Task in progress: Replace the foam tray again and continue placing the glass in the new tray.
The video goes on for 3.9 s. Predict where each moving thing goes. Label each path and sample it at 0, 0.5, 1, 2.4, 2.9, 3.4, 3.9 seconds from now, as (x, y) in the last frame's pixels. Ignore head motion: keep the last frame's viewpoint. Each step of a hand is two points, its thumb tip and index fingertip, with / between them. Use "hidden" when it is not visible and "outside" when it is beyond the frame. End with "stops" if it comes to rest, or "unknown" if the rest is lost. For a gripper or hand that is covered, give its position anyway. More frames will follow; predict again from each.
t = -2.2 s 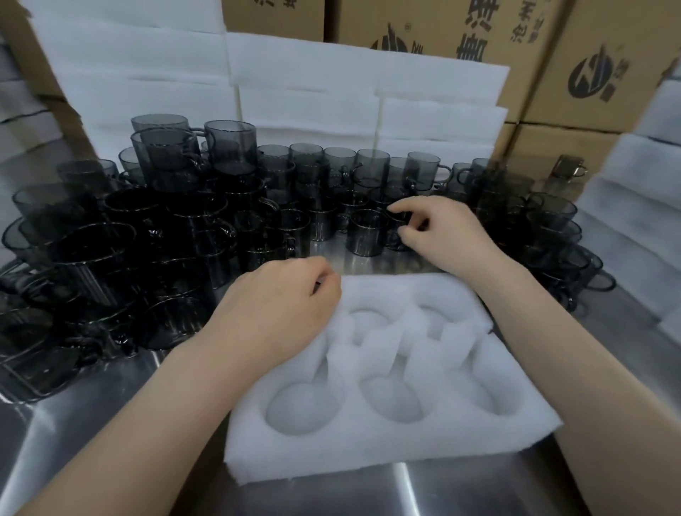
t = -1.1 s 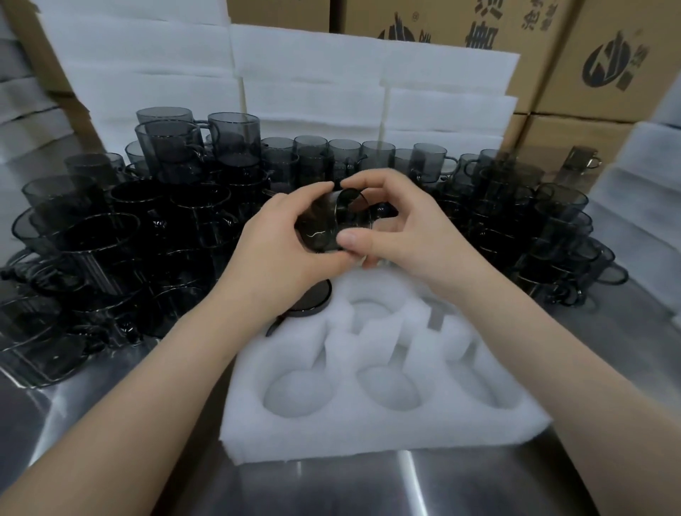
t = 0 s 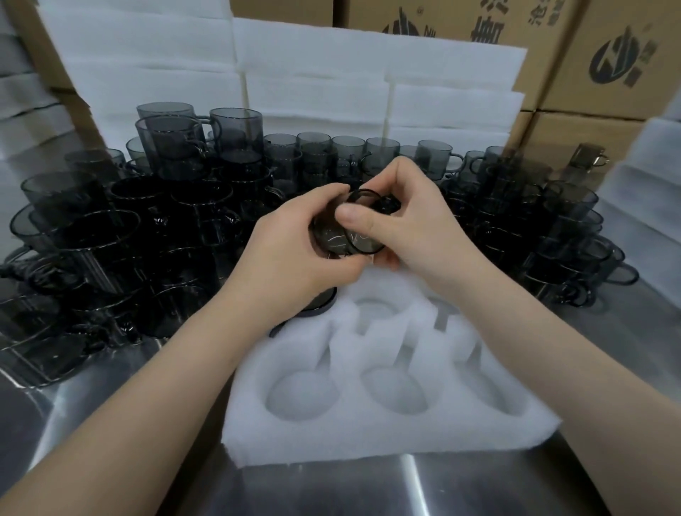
small smoked glass mug: (349, 223) (341, 200) (349, 231) (326, 196) (327, 194) (336, 187) (339, 211)
left hand: (369, 261)/(364, 187) (371, 231)/(341, 181) (366, 269)/(365, 194) (362, 228)/(310, 184) (324, 188)/(314, 201) (346, 199)/(325, 177) (348, 192)/(323, 156)
right hand: (336, 209)/(368, 200) (373, 186)/(339, 178) (350, 209)/(368, 199) (356, 203)/(349, 225) (366, 204)/(344, 203) (368, 173)/(384, 226) (340, 230)/(347, 144)

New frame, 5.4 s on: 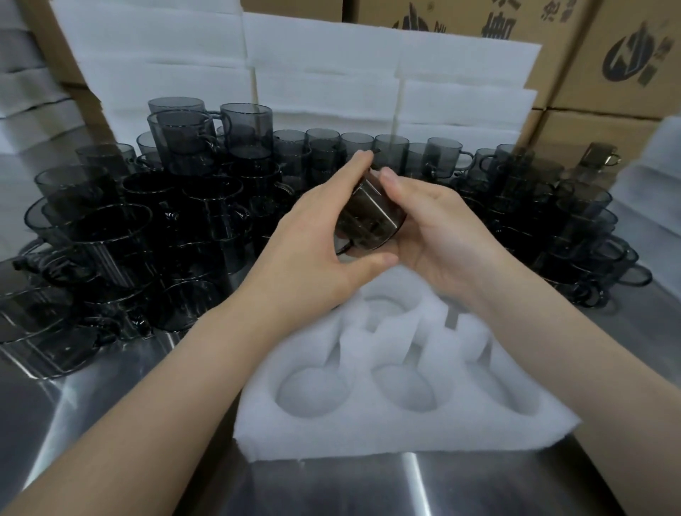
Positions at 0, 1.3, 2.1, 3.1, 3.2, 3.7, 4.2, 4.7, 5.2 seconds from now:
small smoked glass mug: (368, 213) (377, 227) (396, 237) (373, 214) (370, 225) (389, 270) (384, 285) (377, 291) (390, 292)
left hand: (389, 256)/(371, 151) (403, 259)/(376, 155) (402, 271)/(416, 173) (339, 249)/(367, 173) (326, 248)/(368, 177) (317, 233)/(350, 224) (319, 233)/(355, 231) (317, 234)/(352, 230) (395, 245)/(384, 249)
right hand: (380, 174)/(351, 186) (366, 188)/(342, 182) (381, 179)/(340, 179) (381, 185)/(388, 201) (380, 209)/(373, 187) (365, 266)/(347, 251) (356, 288)/(331, 260) (350, 284)/(319, 249) (406, 224)/(405, 202)

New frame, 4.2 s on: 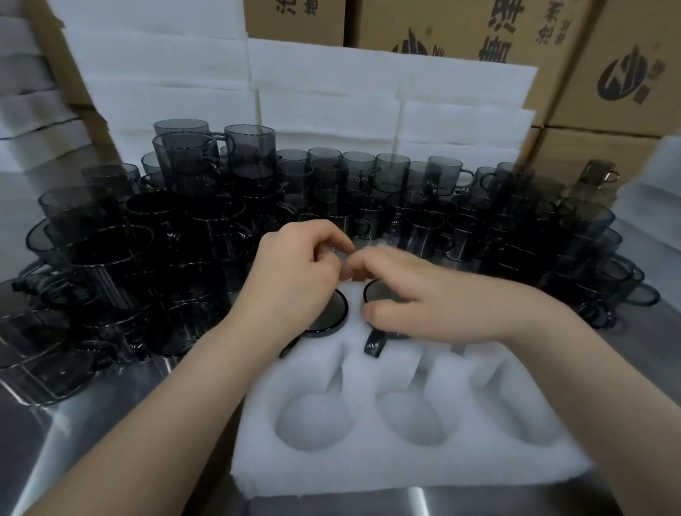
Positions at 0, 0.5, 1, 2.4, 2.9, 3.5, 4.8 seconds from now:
small smoked glass mug: (426, 234) (426, 234) (423, 239) (392, 230) (364, 245) (366, 241) (370, 211)
left hand: (321, 254)/(357, 252) (319, 255)/(354, 250) (399, 267)/(387, 270) (406, 284)/(372, 189) (377, 278)/(369, 211) (380, 274)/(372, 207) (380, 240)/(363, 194)
right hand: (359, 311)/(333, 281) (352, 306)/(321, 269) (408, 243)/(407, 220) (374, 224)/(410, 207) (356, 274)/(367, 221) (391, 217)/(368, 205) (401, 191)/(362, 203)

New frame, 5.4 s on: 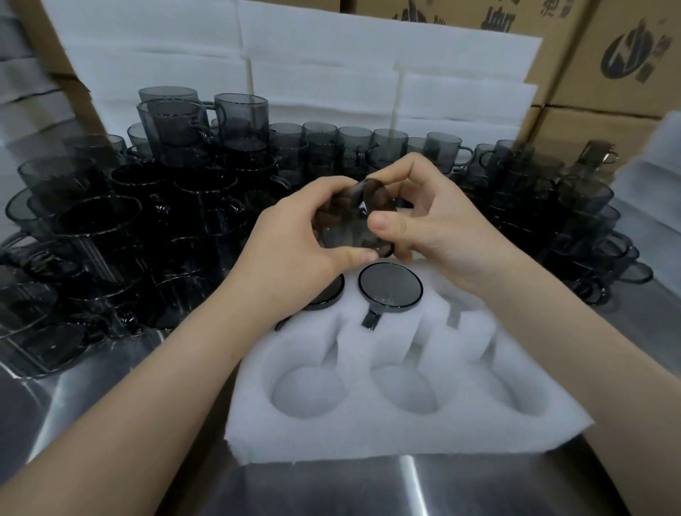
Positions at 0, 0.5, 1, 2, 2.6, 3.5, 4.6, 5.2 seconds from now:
small smoked glass mug: (355, 219) (368, 217) (357, 215) (336, 208) (340, 210) (341, 212) (375, 213) (371, 216)
left hand: (381, 255)/(370, 187) (389, 258)/(382, 186) (382, 247)/(374, 189) (363, 243)/(352, 157) (354, 221)/(348, 166) (367, 246)/(361, 166) (371, 244)/(372, 151) (390, 246)/(377, 155)
right hand: (367, 221)/(375, 191) (389, 169)/(386, 191) (370, 205)/(371, 187) (366, 200)/(381, 237) (390, 199)/(363, 211) (375, 183)/(380, 247) (363, 204)/(352, 158) (372, 177)/(352, 157)

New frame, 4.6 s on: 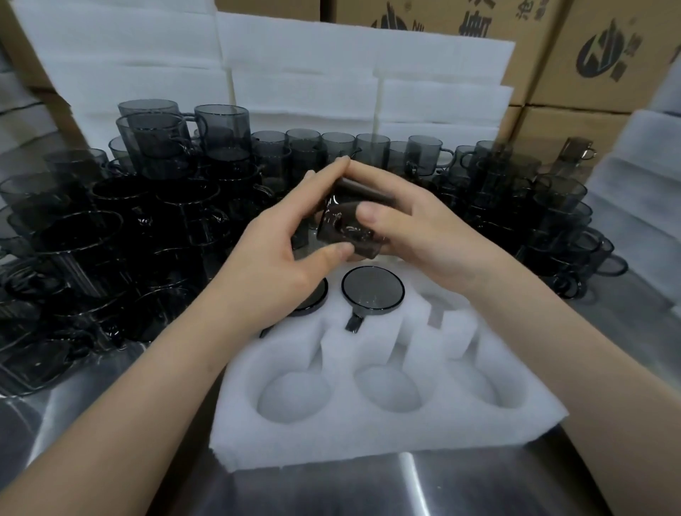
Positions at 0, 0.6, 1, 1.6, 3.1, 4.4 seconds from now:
small smoked glass mug: (354, 218) (350, 222) (377, 232) (365, 228) (365, 220) (448, 275)
left hand: (351, 249)/(348, 158) (370, 250)/(354, 162) (364, 260)/(385, 172) (394, 262)/(370, 161) (369, 261)/(356, 147) (354, 251)/(353, 253)
right hand: (341, 210)/(330, 166) (349, 184)/(329, 165) (363, 174)/(341, 194) (357, 173)/(335, 200) (356, 178)/(350, 181) (411, 273)/(406, 266)

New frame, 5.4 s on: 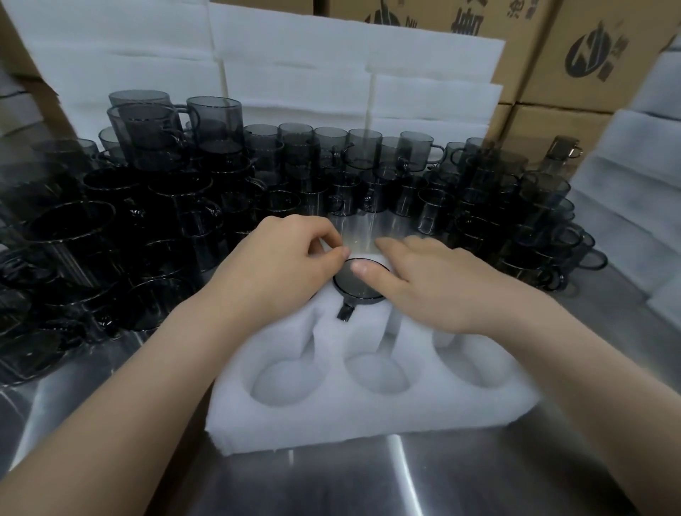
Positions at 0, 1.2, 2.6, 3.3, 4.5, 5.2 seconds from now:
small smoked glass mug: (390, 151) (393, 147) (332, 198) (339, 220) (301, 190) (324, 206)
left hand: (348, 246)/(348, 255) (343, 245)/(345, 237) (346, 227)/(340, 172) (371, 249)/(357, 182) (326, 203)/(302, 138) (352, 222)/(316, 168)
right hand: (353, 261)/(373, 245) (395, 149)/(391, 153) (357, 185)/(335, 168) (327, 191)/(357, 196) (338, 195)/(344, 225) (351, 164)/(376, 220)

